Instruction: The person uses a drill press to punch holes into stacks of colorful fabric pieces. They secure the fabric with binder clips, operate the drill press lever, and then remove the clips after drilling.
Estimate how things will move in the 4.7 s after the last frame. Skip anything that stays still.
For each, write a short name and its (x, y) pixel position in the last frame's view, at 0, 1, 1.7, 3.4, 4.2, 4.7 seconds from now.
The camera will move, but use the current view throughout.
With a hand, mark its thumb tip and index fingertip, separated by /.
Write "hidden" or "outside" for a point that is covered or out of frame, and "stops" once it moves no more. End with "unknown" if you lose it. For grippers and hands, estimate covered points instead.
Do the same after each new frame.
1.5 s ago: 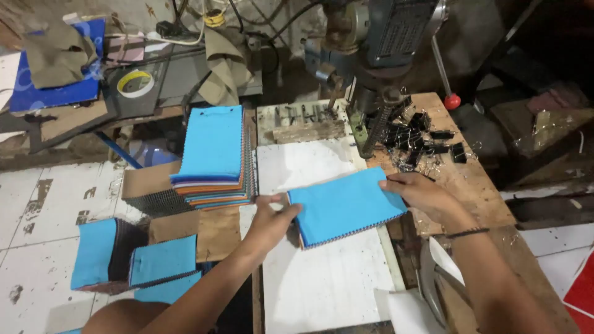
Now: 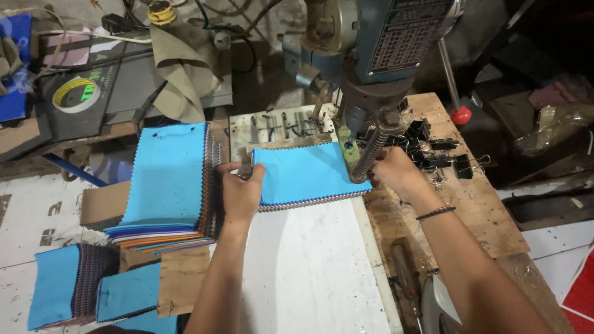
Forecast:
drill press lever with chrome spokes and red knobs: (451, 79) (451, 79) (451, 79) (510, 46) (460, 79) (446, 73)
left hand: (264, 168)/(246, 166) (259, 169)/(244, 168) (292, 213)/(286, 197) (341, 173)/(338, 150) stops
right hand: (361, 162)/(362, 164) (361, 163)/(362, 164) (362, 204)/(362, 190) (546, 68)/(542, 97) (456, 108)/(468, 120) (429, 100)/(441, 102)

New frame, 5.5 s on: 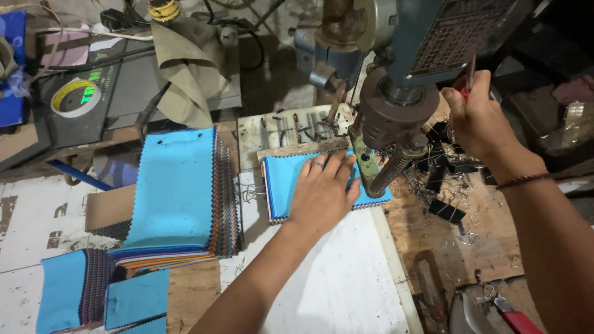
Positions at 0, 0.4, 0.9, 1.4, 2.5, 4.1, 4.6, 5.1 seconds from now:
blue-topped fabric swatch stack with binder clip: (324, 184) (325, 184) (325, 183) (327, 184) (337, 173) (323, 180) stops
drill press lever with chrome spokes and red knobs: (471, 72) (469, 71) (466, 70) (465, 69) (483, 43) hidden hidden (544, 17)
left hand: (358, 181)/(351, 156) (358, 180)/(351, 156) (358, 180)/(351, 157) (358, 180)/(353, 157) (457, 132)/(483, 94) (357, 183)/(351, 172) stops
right hand: (447, 89)/(461, 95) (445, 86)/(457, 90) (443, 85)/(452, 85) (445, 83)/(449, 86) (438, 101)/(437, 87) unknown

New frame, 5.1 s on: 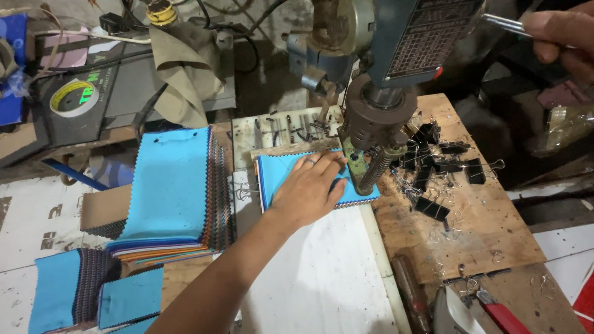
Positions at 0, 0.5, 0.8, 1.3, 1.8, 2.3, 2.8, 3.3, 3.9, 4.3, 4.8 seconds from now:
drill press lever with chrome spokes and red knobs: (510, 26) (506, 30) (505, 31) (502, 33) (500, 35) (498, 40) (495, 41) (494, 43) (487, 44) (486, 45) (481, 47)
right hand: (523, 14)/(552, 68) (528, 22)/(551, 71) (524, 30)/(539, 77) (522, 32)/(538, 79) (519, 32)/(532, 82) (521, 39)/(526, 84) (519, 37)/(523, 87) (516, 41)/(521, 95) (509, 51)/(512, 99) (508, 50)/(510, 101) (503, 54)/(505, 104)

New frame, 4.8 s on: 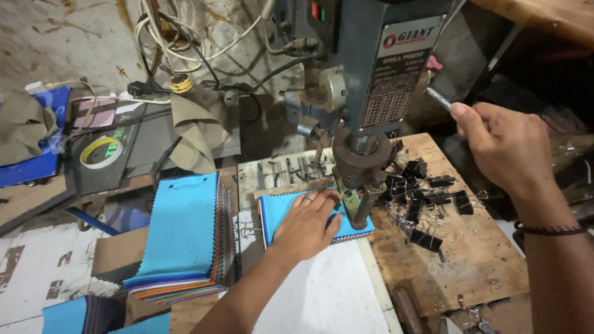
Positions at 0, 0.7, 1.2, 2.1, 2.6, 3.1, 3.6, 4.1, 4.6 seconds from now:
right hand: (459, 105)/(470, 144) (454, 109)/(467, 147) (455, 109)/(460, 141) (455, 113)/(464, 147) (456, 111)/(460, 146) (445, 106)/(455, 133) (453, 112)/(466, 149) (455, 110)/(462, 147) (450, 113)/(456, 147)

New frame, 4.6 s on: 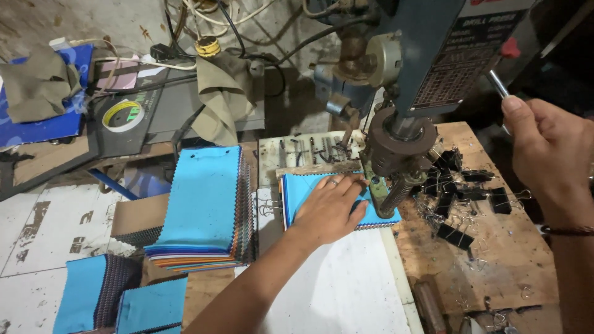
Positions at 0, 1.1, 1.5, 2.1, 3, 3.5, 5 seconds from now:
drill press lever with chrome spokes and red knobs: (500, 86) (499, 88) (499, 92) (500, 98) (496, 95) stops
right hand: (511, 96)/(511, 136) (506, 100)/(509, 141) (497, 111)/(517, 143) (496, 110)/(511, 143) (491, 114)/(507, 142) (485, 104)/(505, 142) (484, 101)/(497, 139)

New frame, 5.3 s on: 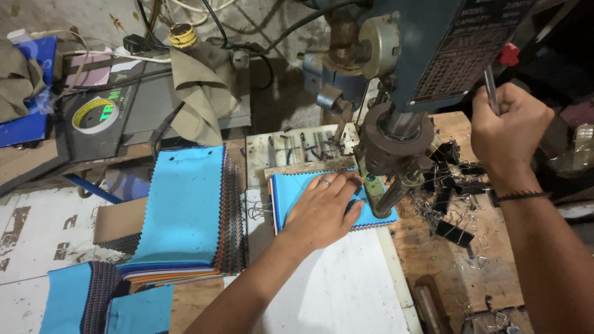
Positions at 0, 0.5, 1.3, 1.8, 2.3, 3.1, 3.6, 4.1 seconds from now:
right hand: (486, 91)/(493, 125) (480, 81)/(494, 122) (480, 83)/(491, 119) (481, 87)/(487, 119) (478, 93)/(488, 118) (476, 89)/(487, 115) (474, 90)/(488, 115) (479, 92)/(494, 121)

